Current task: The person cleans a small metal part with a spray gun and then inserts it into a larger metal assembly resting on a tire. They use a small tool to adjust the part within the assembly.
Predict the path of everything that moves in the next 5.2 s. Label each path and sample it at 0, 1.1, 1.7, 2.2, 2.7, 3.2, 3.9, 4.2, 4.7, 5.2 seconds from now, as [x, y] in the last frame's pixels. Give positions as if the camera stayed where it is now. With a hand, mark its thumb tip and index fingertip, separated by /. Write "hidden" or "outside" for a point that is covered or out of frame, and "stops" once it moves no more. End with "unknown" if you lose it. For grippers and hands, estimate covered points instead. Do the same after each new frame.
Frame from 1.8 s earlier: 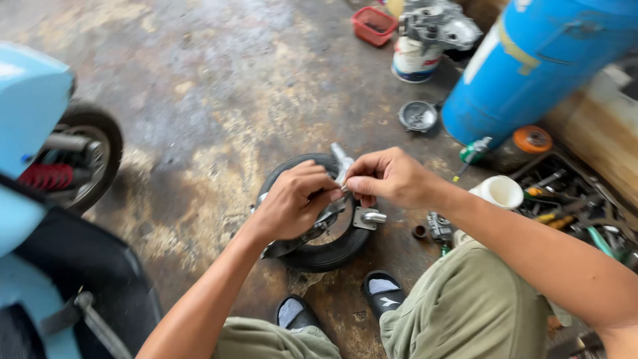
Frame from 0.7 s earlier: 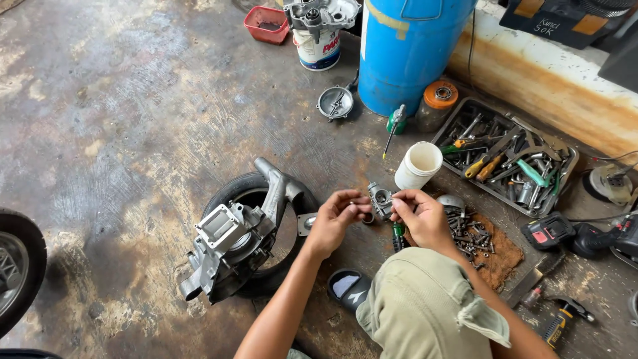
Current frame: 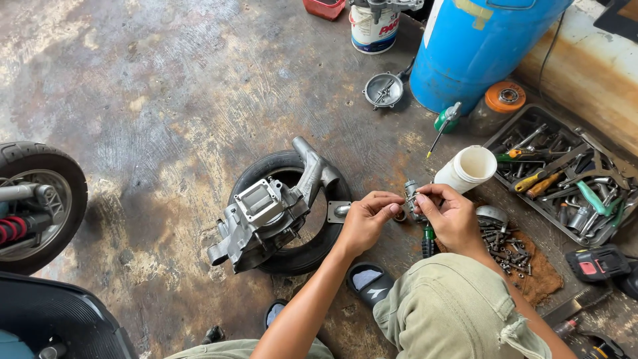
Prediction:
green oil can with long spout: [447, 120] [447, 120] [423, 128] [374, 188] [374, 193] [373, 196] [406, 222] [419, 230] [425, 231] [429, 235]
small black hex key: [416, 195] [456, 118] hidden hidden hidden [385, 221] stops
small metal screw: [401, 204] [382, 183] [373, 179] [358, 189] [356, 190] [356, 191] [371, 192] [381, 196] [384, 206] [380, 201]
left hand: [397, 207]/[401, 198] [379, 186]/[381, 184] [370, 183]/[371, 180] [356, 192]/[354, 188] [357, 194]/[354, 189] [355, 196]/[353, 192] [371, 195]/[367, 191] [379, 200]/[378, 196] [380, 207]/[379, 203] [374, 200]/[377, 199]
right hand: [417, 199]/[416, 192] [457, 130]/[451, 129] [429, 126]/[434, 123] [376, 193]/[385, 193] [380, 238]/[377, 231] [364, 206]/[380, 179] [392, 225]/[406, 208] [405, 231]/[423, 210] [408, 229]/[422, 206] [414, 231]/[425, 209]

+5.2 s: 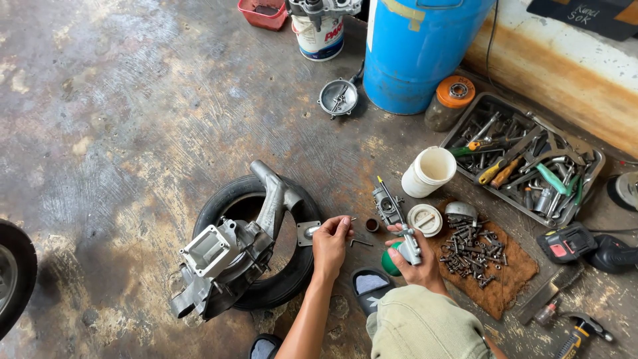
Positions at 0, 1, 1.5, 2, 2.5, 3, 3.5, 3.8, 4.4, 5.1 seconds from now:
green oil can with long spout: [402, 253] [379, 172] [381, 154] [381, 154] [381, 154] [381, 154] [381, 154] [381, 154] [381, 154] [362, 164]
red plastic tub: [263, 11] [263, 11] [263, 11] [263, 11] [263, 11] [332, 89] [330, 93] [321, 84] [304, 119] [313, 160]
small metal screw: [352, 219] hidden hidden hidden [330, 165] [327, 160] [328, 151] [317, 136] [317, 142] [316, 158]
left hand: [346, 220]/[349, 218] [330, 173]/[331, 170] [309, 173]/[312, 173] [337, 196]/[339, 196] [327, 171]/[327, 169] [324, 165]/[323, 163] [325, 155]/[324, 154] [315, 142]/[314, 138] [315, 148]/[311, 143] [314, 165]/[312, 161]
right hand: [388, 250]/[396, 225] [371, 174]/[386, 153] [374, 167]/[376, 163] [362, 187]/[355, 191] [373, 125]/[372, 134] [362, 141]/[367, 143] [366, 140]/[371, 143] [366, 125]/[372, 126] [331, 151]/[337, 154] [361, 183]/[375, 153]

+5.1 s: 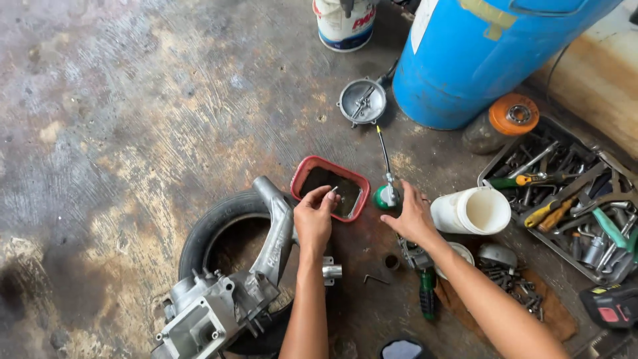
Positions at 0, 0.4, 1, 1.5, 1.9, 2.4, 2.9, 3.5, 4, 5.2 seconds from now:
green oil can with long spout: [387, 196] [391, 198] [394, 264] [387, 264] [385, 264] [385, 263] stops
right hand: [382, 217]/[402, 183] [385, 202]/[400, 186] [385, 266]/[379, 235] [378, 264]/[370, 243] [377, 264]/[369, 248] [370, 264]/[369, 243] stops

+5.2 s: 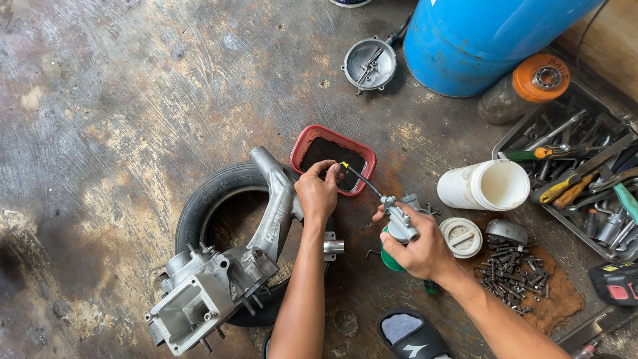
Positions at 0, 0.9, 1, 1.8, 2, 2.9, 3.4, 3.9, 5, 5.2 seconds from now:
green oil can with long spout: [398, 238] [397, 237] [397, 237] [397, 236] [397, 236] [397, 234] [398, 235] [413, 204] [419, 173] [419, 173]
small metal screw: [340, 165] [339, 164] [339, 164] [338, 163] [338, 163] [337, 162] [338, 162] [335, 161] [366, 190] [365, 183]
left hand: [336, 168]/[336, 165] [335, 168]/[336, 165] [335, 168]/[336, 165] [335, 167]/[335, 164] [335, 167]/[335, 164] [334, 166]/[334, 163] [332, 165]/[332, 162] [332, 166]/[331, 161] [359, 190]/[361, 183] [357, 188]/[361, 179]
right hand: [381, 238]/[380, 215] [380, 237]/[378, 213] [380, 236]/[378, 213] [379, 236]/[376, 212] [379, 236]/[376, 211] [380, 234]/[377, 210] [381, 236]/[378, 212] [398, 202]/[395, 183] [399, 179]/[390, 170] [377, 185]/[369, 172]

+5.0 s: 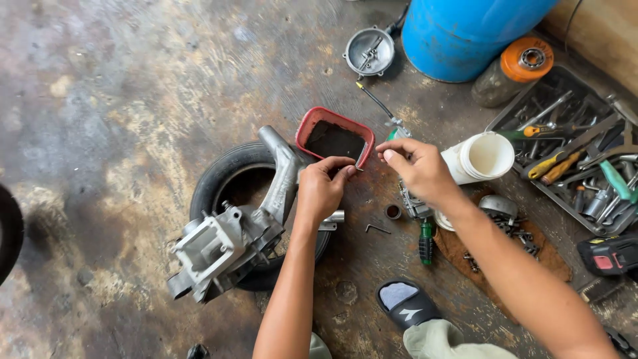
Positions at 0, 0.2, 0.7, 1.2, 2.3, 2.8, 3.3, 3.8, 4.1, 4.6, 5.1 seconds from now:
small metal screw: [359, 169] [357, 162] [342, 155] [344, 153] [355, 156] [249, 245] [241, 257] [247, 249] [247, 247] hidden hidden
left hand: [352, 169]/[354, 163] [351, 167]/[354, 160] [341, 159]/[332, 147] [341, 155]/[328, 140] [335, 127]/[318, 106] [181, 214]/[184, 204] [182, 229]/[183, 222] [193, 230]/[193, 221] [197, 230]/[198, 221] [201, 230]/[202, 222] [202, 229]/[203, 221]
right hand: [386, 155]/[378, 148] [367, 162]/[361, 152] [353, 160]/[344, 155] [348, 156]/[344, 152] [362, 160]/[356, 151] [262, 244]/[252, 237] [250, 251]/[246, 249] [254, 246]/[250, 244] [253, 246]/[249, 241] [249, 242]/[261, 233] [239, 249]/[264, 238]

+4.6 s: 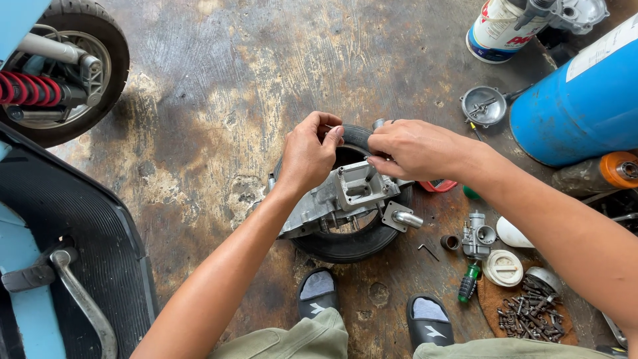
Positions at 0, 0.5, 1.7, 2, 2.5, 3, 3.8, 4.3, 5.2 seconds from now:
small black hex key: [429, 250] [429, 250] [429, 250] [420, 242] [456, 165] [420, 157] [411, 167] [405, 165] [397, 178]
left hand: [340, 131]/[342, 126] [340, 131]/[341, 126] [467, 224]/[457, 219] [460, 204]/[463, 199] [392, 116]/[411, 100] [356, 121]/[371, 117] [384, 158]/[386, 150] [384, 160]/[387, 152] [357, 169]/[357, 164]
right hand: [378, 158]/[389, 156] [372, 158]/[391, 161] [424, 244]/[430, 240] [422, 243]/[421, 232] [437, 168]/[435, 162] [404, 143]/[402, 136] [395, 146]/[391, 145] [389, 146]/[390, 132] [383, 141]/[411, 157]

